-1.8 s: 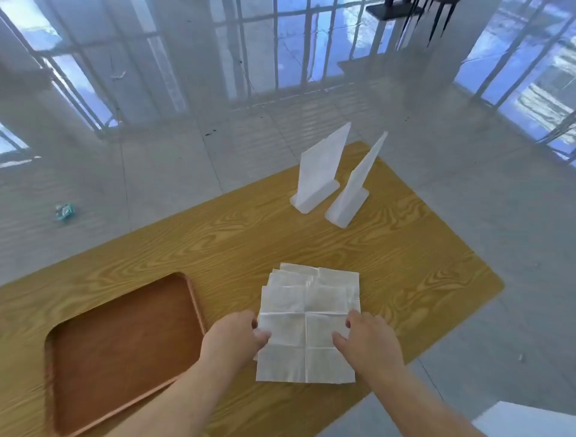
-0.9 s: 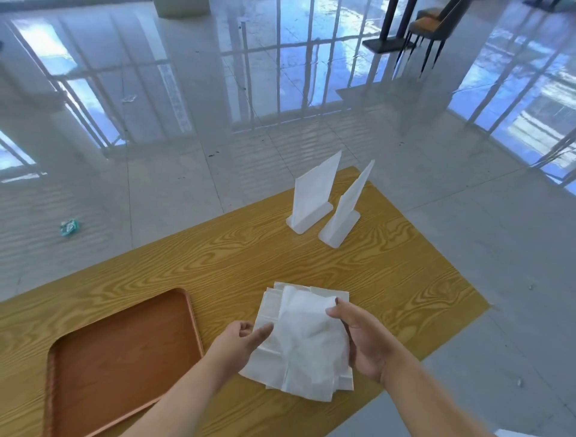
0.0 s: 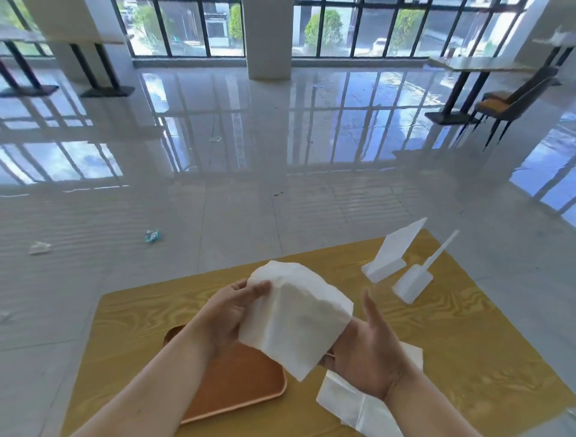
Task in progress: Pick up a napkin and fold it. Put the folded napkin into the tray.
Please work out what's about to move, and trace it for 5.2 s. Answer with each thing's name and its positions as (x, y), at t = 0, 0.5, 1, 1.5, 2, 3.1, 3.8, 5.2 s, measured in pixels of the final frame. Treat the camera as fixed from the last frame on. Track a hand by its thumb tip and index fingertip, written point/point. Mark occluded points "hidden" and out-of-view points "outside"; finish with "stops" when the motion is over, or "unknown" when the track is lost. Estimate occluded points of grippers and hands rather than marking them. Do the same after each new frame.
white paper napkin: (295, 315) (223, 321) (254, 304) (252, 301) (247, 300) (220, 336) (221, 352) (221, 354)
white paper napkin: (360, 403) (360, 403) (360, 403) (360, 403) (360, 403) (360, 403) (360, 403) (376, 380)
left hand: (275, 287)/(278, 288) (189, 283)/(204, 296) (208, 278)/(227, 286) (234, 270)/(213, 244) (236, 304)/(232, 305) (205, 343)/(205, 326) (221, 376)/(222, 353) (350, 355)/(339, 354)
right hand: (351, 288)/(305, 300) (264, 307)/(253, 298) (299, 290)/(276, 292) (272, 308)/(269, 276) (254, 293)/(246, 282) (242, 339)/(233, 322) (248, 373)/(231, 352) (399, 380)/(414, 383)

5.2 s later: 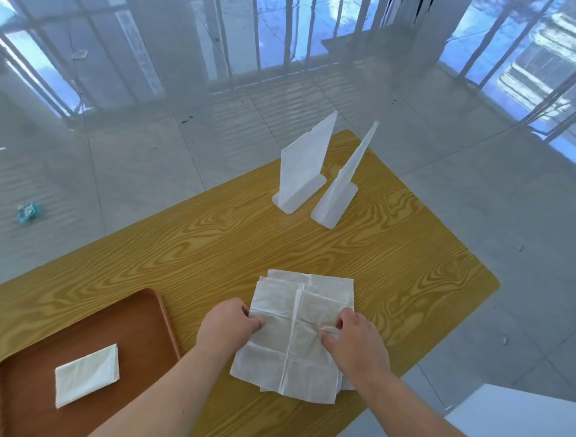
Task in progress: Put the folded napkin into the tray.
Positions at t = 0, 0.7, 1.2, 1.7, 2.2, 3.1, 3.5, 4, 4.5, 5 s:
white paper napkin: (292, 340) (166, 384) outside outside outside outside outside outside outside outside
left hand: (261, 317)/(247, 320) (173, 316)/(210, 293) outside/(46, 365) outside outside outside outside outside outside outside
right hand: (320, 327)/(337, 326) (221, 320)/(223, 302) (7, 333)/(36, 321) outside/(16, 290) (42, 313)/(25, 302) outside outside outside outside (11, 344)/(0, 349)

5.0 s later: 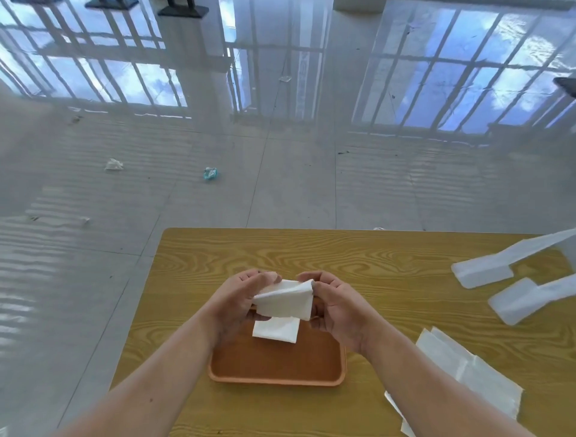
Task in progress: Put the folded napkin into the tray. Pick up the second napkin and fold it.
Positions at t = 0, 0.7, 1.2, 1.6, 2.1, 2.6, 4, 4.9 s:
white paper napkin: (285, 299) (280, 321) (292, 321) (280, 320) stops
white paper napkin: (468, 376) (468, 376) (468, 376) (468, 376) (478, 406) (479, 408) (517, 367) (335, 299)
left hand: (277, 274)/(283, 284) (269, 314)/(264, 295) (292, 321)/(291, 309) (418, 350)/(411, 333) (475, 382)/(472, 357) (470, 373)/(466, 354) (462, 304)/(477, 324) (303, 271)/(301, 271)
right hand: (307, 287)/(295, 285) (294, 317)/(296, 300) (320, 339)/(311, 319) (447, 391)/(444, 368) outside/(482, 409) outside/(482, 407) (556, 372)/(490, 358) (379, 290)/(365, 288)

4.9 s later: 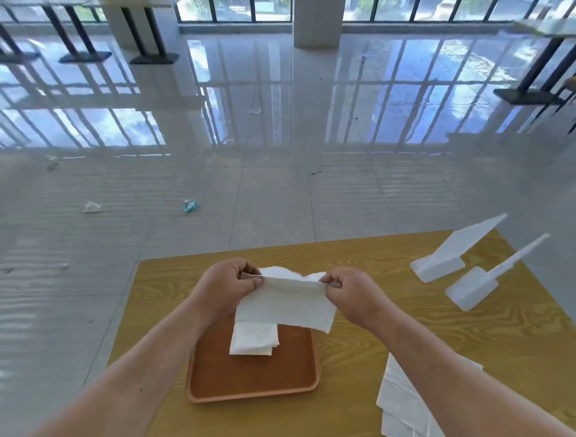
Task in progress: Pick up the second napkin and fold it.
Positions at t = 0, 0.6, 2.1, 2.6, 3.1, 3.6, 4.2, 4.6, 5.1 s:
white paper napkin: (286, 300) (293, 287) (274, 288) (266, 280) (254, 306) (255, 334) (256, 334) (251, 333) (251, 333)
left hand: (261, 280)/(259, 281) (276, 261)/(254, 282) (270, 283)/(268, 275) (249, 276)/(258, 271) (240, 307)/(238, 292) (242, 330)/(238, 320) (252, 353)/(254, 328) (313, 339)/(311, 316) (438, 363)/(431, 334)
right hand: (331, 289)/(318, 289) (317, 277)/(302, 277) (293, 278)/(294, 276) (283, 278)/(276, 276) (271, 313)/(267, 291) (270, 332)/(273, 314) (262, 354)/(260, 330) (332, 350)/(332, 317) (446, 401)/(452, 364)

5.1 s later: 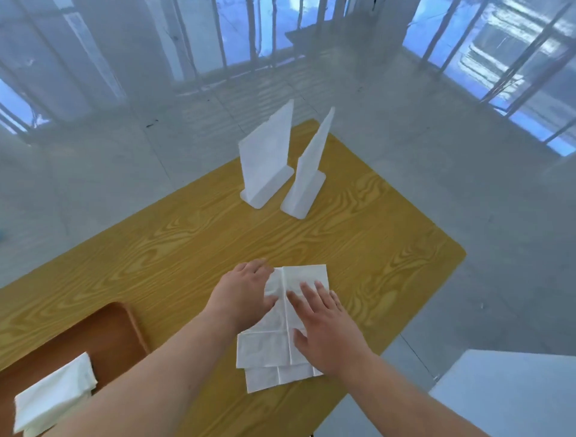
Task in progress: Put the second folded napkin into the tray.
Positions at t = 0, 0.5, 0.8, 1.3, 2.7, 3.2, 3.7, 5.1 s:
white paper napkin: (283, 317) (287, 320) (285, 318) (207, 299) outside outside outside outside
left hand: (278, 292)/(270, 263) (295, 283)/(282, 272) (283, 270)/(278, 273) (168, 263)/(189, 268) outside outside outside outside
right hand: (292, 325)/(291, 285) (307, 335)/(303, 296) (307, 333)/(303, 291) (246, 274)/(249, 282) (82, 348)/(89, 304) (85, 367)/(79, 347) outside outside

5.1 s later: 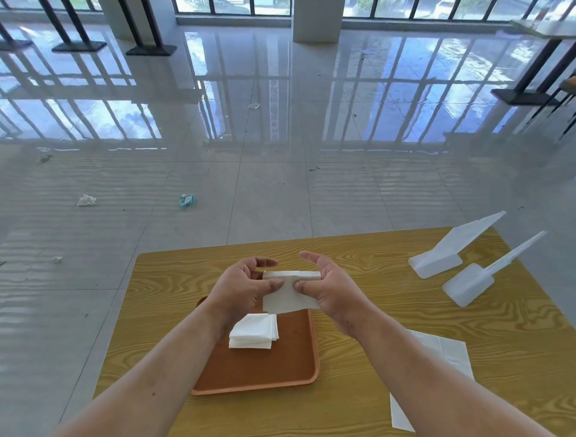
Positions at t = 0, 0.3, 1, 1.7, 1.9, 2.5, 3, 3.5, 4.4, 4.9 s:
white paper napkin: (291, 291) (289, 292) (293, 292) (290, 286) (287, 286) (260, 311) (253, 327) stops
left hand: (283, 282)/(277, 264) (277, 282)/(275, 273) (281, 269)/(280, 272) (262, 256)/(285, 272) (279, 274)/(282, 272) (246, 300)/(243, 305) (240, 316)/(231, 323) (235, 322)/(228, 326) (393, 353)/(385, 318) (434, 383)/(437, 349)
right hand: (294, 285)/(297, 253) (304, 284)/(300, 279) (299, 278)/(292, 278) (316, 266)/(296, 273) (301, 280)/(295, 270) (282, 310)/(275, 307) (272, 322)/(273, 320) (272, 323)/(277, 318) (397, 348)/(418, 323) (440, 391)/(454, 358)

